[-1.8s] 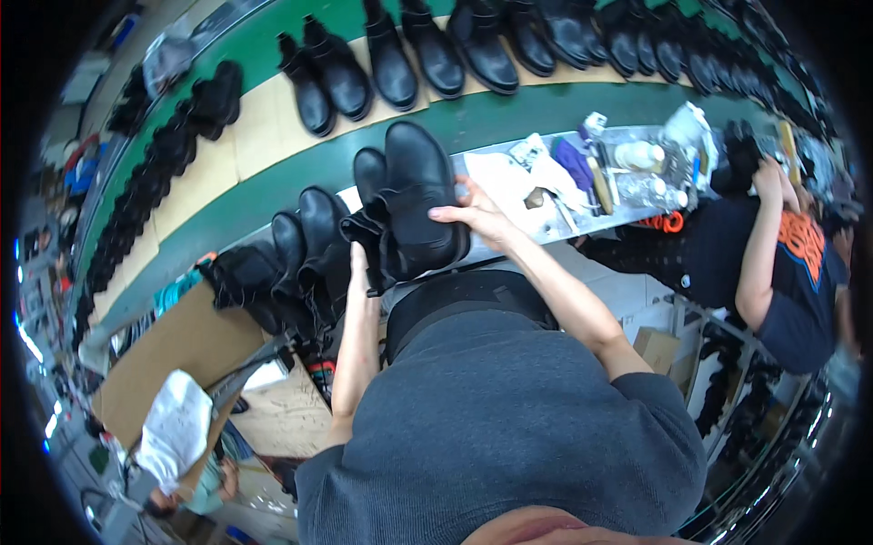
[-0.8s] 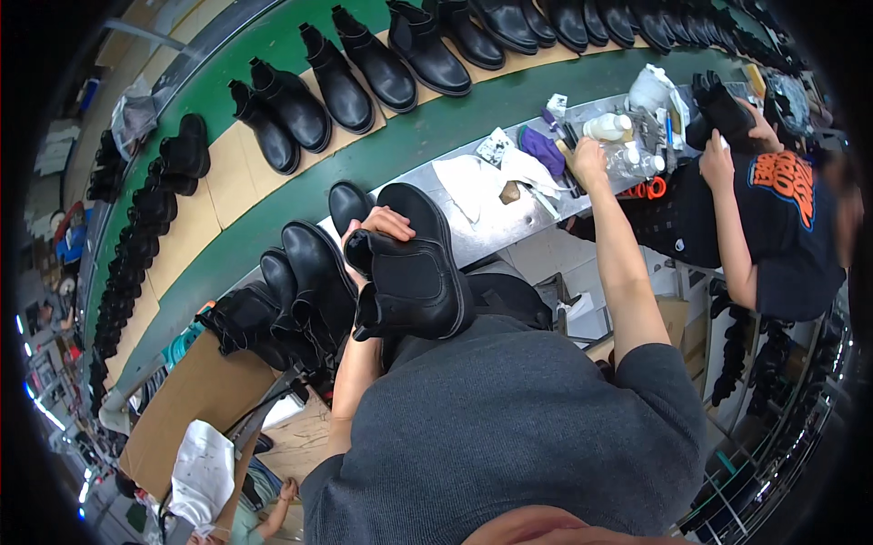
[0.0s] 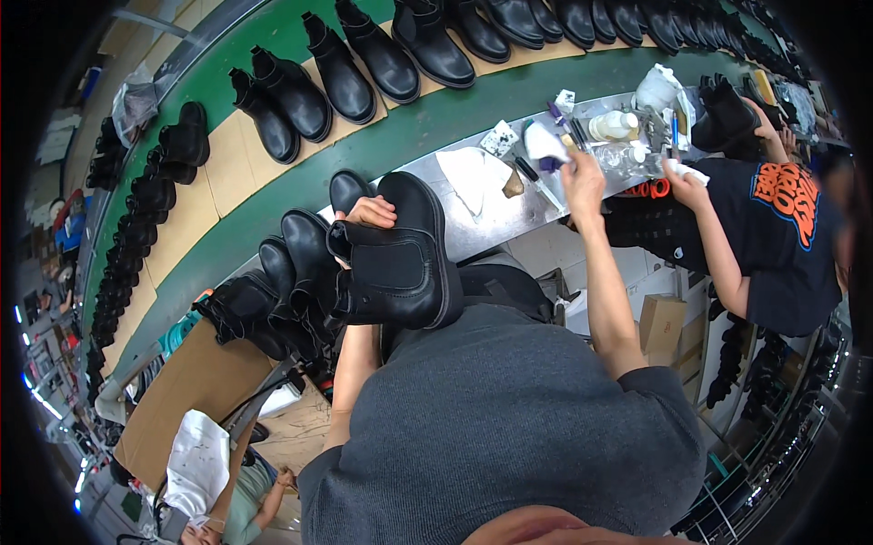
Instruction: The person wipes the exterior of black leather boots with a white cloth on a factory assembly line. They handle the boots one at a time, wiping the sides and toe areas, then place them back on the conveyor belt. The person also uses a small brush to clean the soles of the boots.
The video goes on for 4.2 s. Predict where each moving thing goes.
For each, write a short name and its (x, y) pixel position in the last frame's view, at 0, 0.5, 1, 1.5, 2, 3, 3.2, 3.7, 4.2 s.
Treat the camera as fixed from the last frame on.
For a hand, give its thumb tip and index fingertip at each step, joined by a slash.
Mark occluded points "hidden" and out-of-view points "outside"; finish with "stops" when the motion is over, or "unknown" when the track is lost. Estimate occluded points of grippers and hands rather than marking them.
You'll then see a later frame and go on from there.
black leather ankle boot: (400, 255) (399, 254) (404, 264) (411, 256) (412, 254) (410, 258) (402, 210) stops
thin black-handled brush: (536, 181) (525, 175) (401, 226) (436, 241) (441, 237) (446, 200) (475, 156) (536, 169) (528, 177)
stained white sponge: (499, 139) (510, 132) (372, 186) (383, 180) (386, 179) (396, 170) (443, 107) (517, 131) (517, 131)
small white cloth: (544, 143) (570, 126) stops
left hand: (334, 215)/(388, 226) (337, 212)/(388, 211) (350, 196)/(367, 176) (358, 185)/(376, 175) (356, 185)/(376, 175) (358, 179)/(385, 154) (365, 159)/(395, 157) (389, 180)/(409, 177) (332, 245)/(362, 243)
right hand: (568, 163)/(570, 154) (538, 186)/(547, 171) (467, 242)/(451, 210) (506, 274)/(486, 241) (510, 260)/(490, 230) (493, 230)/(477, 198) (510, 172)/(504, 144) (543, 187)/(551, 165) (430, 227)/(431, 180)

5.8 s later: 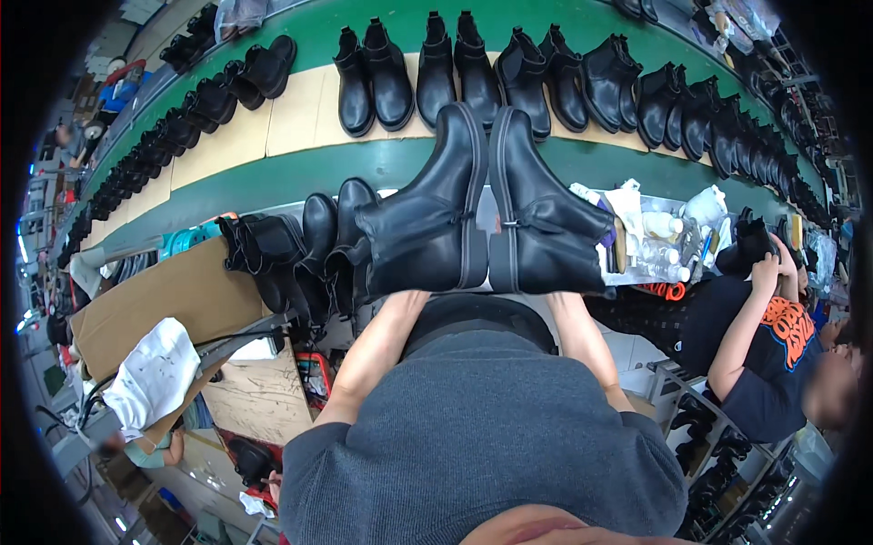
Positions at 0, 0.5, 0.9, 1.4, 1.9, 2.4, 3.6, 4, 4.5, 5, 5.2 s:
black leather ankle boot: (543, 211) (523, 189) (493, 135) (489, 207) (472, 207) stops
black leather ankle boot: (426, 211) (453, 197) (442, 133) (447, 164) (434, 146) (430, 153) (440, 265) (425, 271) (426, 282) (426, 287) (423, 295)
tan cleaning block: (560, 242) (560, 242) (560, 242) (560, 242) (560, 242) hidden hidden (557, 244) (561, 224) (470, 283) (442, 257)
left hand: (446, 227)/(456, 212) (430, 223)/(427, 174) (409, 163)/(434, 165) (398, 206)/(419, 179) (410, 173)/(423, 166) (454, 222)/(407, 161) (439, 308)/(398, 259) (435, 316)/(391, 254) (449, 316)/(398, 259) (450, 316)/(409, 277) (453, 316)/(415, 279)
right hand: (553, 199)/(521, 192) (543, 173)/(551, 163) (529, 149)/(507, 161) (513, 215)/(500, 204) (475, 202)/(496, 181) (476, 246)/(477, 210) (548, 211)/(552, 203) (559, 223)/(561, 219) (557, 231)/(563, 224) (466, 282)/(462, 263) (446, 263)/(443, 245)

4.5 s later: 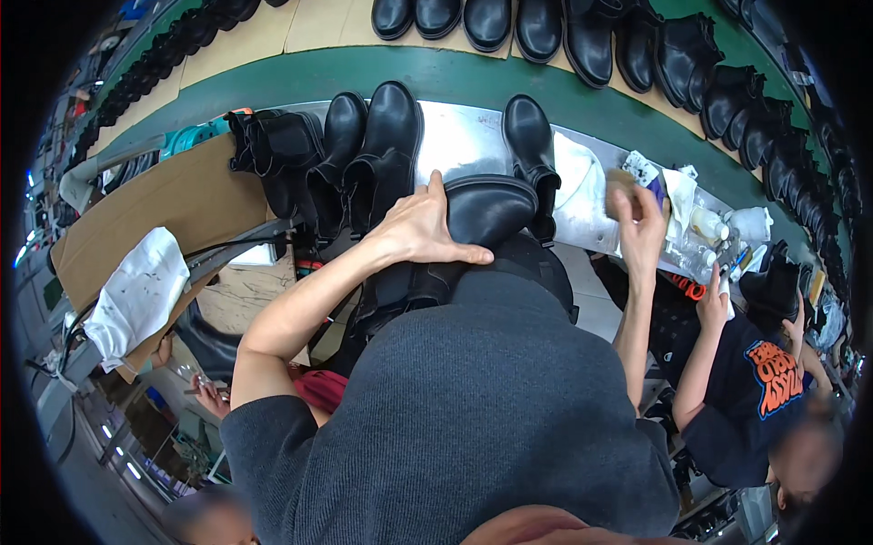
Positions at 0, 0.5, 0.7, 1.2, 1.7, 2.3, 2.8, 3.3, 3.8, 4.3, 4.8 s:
black leather ankle boot: (471, 225) (471, 230) (464, 238) (474, 227) (473, 228) (475, 224) (479, 220) (482, 221) (483, 218) (469, 222) (469, 153)
tan cleaning block: (619, 189) (513, 229) (486, 192) (510, 222) (498, 203) (487, 179) (512, 211) (501, 169) (613, 167) (625, 188) (625, 188)
left hand: (477, 258)/(430, 180) (477, 257)/(438, 202) (480, 257)/(444, 206) (484, 248)/(444, 187) (487, 244)/(460, 173) (488, 239)/(461, 179) (487, 236)/(459, 170) (492, 239)/(461, 173) (491, 229)/(454, 178) (462, 174)/(456, 166) (447, 121)/(442, 125)
right hand: (612, 195)/(619, 189) (506, 225)/(508, 204) (488, 199)/(490, 178) (507, 221)/(513, 201) (498, 198)/(501, 175) (490, 185)/(492, 161) (511, 213)/(513, 191) (501, 169)/(504, 149) (615, 152)/(622, 137) (568, 189)/(568, 169) (526, 165)/(553, 150)

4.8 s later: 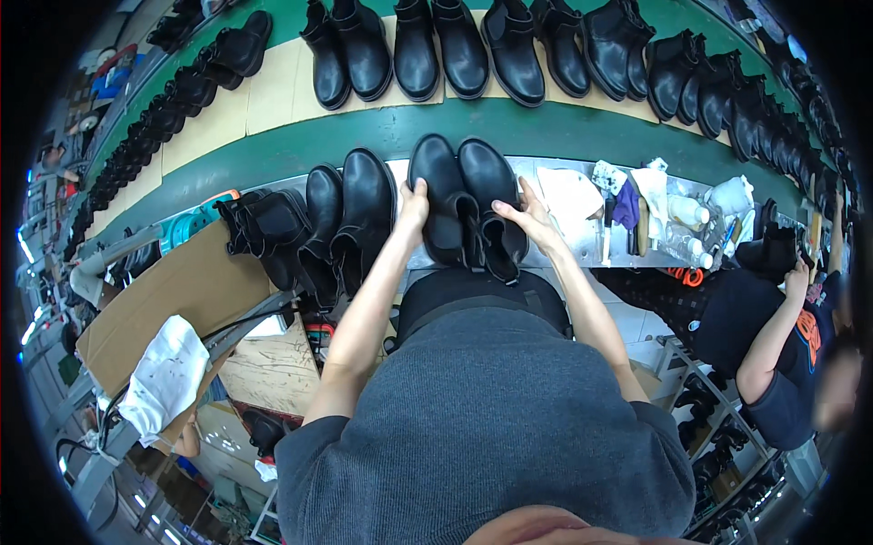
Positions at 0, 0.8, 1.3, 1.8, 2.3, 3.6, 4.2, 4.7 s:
black leather ankle boot: (494, 204) (541, 176) (534, 168) (499, 102) (517, 131) (557, 216) (511, 193) (487, 184)
black leather ankle boot: (443, 202) (422, 180) (464, 157) (438, 100) (454, 121) (441, 212) (436, 179) (435, 183)
left hand: (416, 176)/(414, 179) (420, 157)/(460, 157) (434, 169)/(425, 121) (401, 132)/(432, 132) (416, 146)/(451, 138) (440, 146)/(472, 141) (462, 146)/(419, 104) (470, 229)/(459, 223)
right hand: (495, 204)/(521, 180) (566, 161)/(522, 152) (554, 134)/(534, 138) (531, 116)/(513, 129) (540, 136)/(518, 141) (526, 162)/(510, 144) (507, 153)/(518, 131) (500, 178)/(494, 197)

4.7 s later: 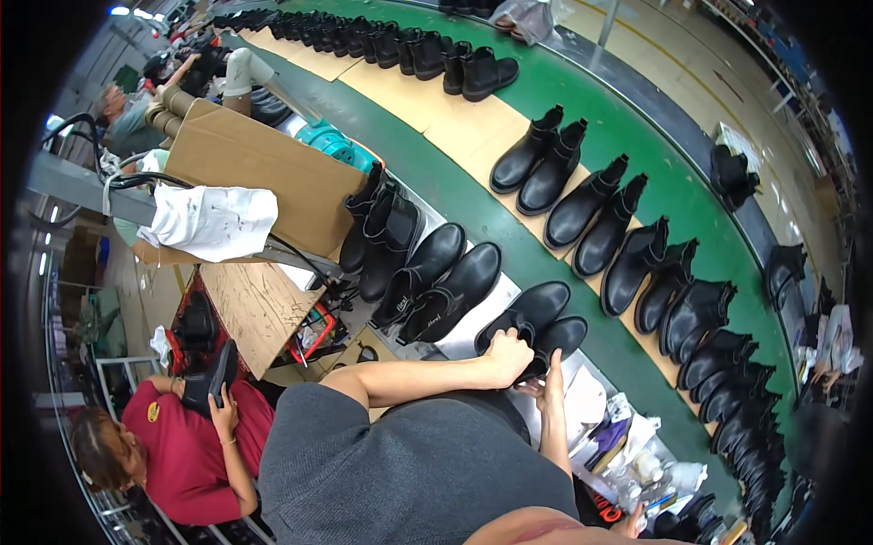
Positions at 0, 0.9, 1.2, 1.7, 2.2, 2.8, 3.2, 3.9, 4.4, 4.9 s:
black leather ankle boot: (550, 349) (537, 115) (522, 112) stops
black leather ankle boot: (522, 317) (525, 90) (515, 93) (515, 93) (515, 93) (515, 93) (515, 93) (515, 93) hidden hidden
black leather ankle boot: (525, 151) (525, 151) (525, 151) (525, 151) (525, 151) (526, 146) (573, 309) (566, 347) stops
black leather ankle boot: (551, 169) (551, 169) (551, 169) (551, 169) (551, 169) (550, 166) (533, 286) (524, 331) (530, 337) (533, 335)
black leather ankle boot: (487, 74) (487, 74) (491, 78) (489, 59) (485, 79) (505, 75) hidden hidden hidden hidden
left hand: (513, 366)/(510, 356) (517, 103)/(517, 98) (470, 81)/(468, 65) (464, 43)/(458, 36) (465, 78)/(464, 71) (536, 135)/(532, 132) (535, 337)/(537, 332) (402, 518)/(398, 503) (336, 532)/(356, 519) (524, 345)/(542, 288)
right hand: (557, 350)/(537, 357) (530, 397)/(559, 371) (528, 405)/(559, 374) (530, 406)/(561, 373) (529, 405)/(562, 370) (530, 394)/(562, 365) (616, 330)/(617, 319) (573, 383)/(581, 377) (531, 384)/(538, 380) (558, 367)/(547, 347)

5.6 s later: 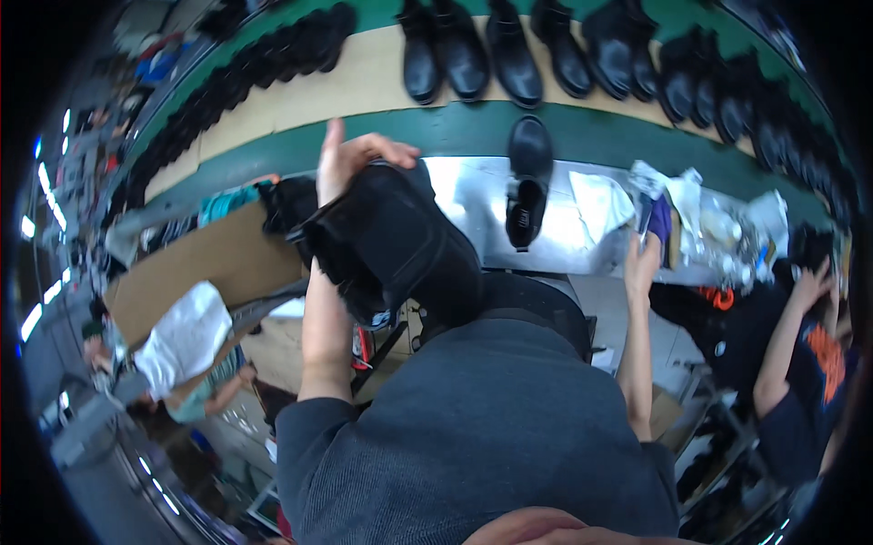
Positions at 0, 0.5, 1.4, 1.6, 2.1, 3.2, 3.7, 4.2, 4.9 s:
black leather ankle boot: (528, 180) (528, 180) (528, 180) (528, 180) (528, 180) (528, 180) (528, 180) (528, 180) (564, 207)
black leather ankle boot: (393, 245) (410, 246) (407, 239) (408, 239) (410, 239) (410, 239) (432, 227) (397, 182) (465, 180)
thin black-handled brush: (642, 218) (455, 201) (458, 236) (462, 236) (456, 227) (472, 192) (634, 199) (635, 218) (635, 218)
stained white sponge: (647, 178) (410, 143) (401, 137) (403, 137) (410, 136) (412, 136) (627, 147) (632, 162) (632, 162)
left hand: (334, 121)/(400, 159) (379, 114)/(416, 121) (372, 118)/(398, 130) (374, 116)/(400, 129) (379, 113)/(409, 124) (385, 109)/(422, 110) (374, 116)/(427, 141) (365, 180)/(346, 137) (413, 186)/(427, 201)
right hand: (631, 232)/(642, 227) (486, 242)/(476, 195) (493, 268)/(473, 235) (501, 272)/(480, 238) (495, 265)/(476, 233) (511, 233)/(495, 195) (635, 219)/(647, 199) (530, 204)/(552, 158) (601, 227)/(595, 198)

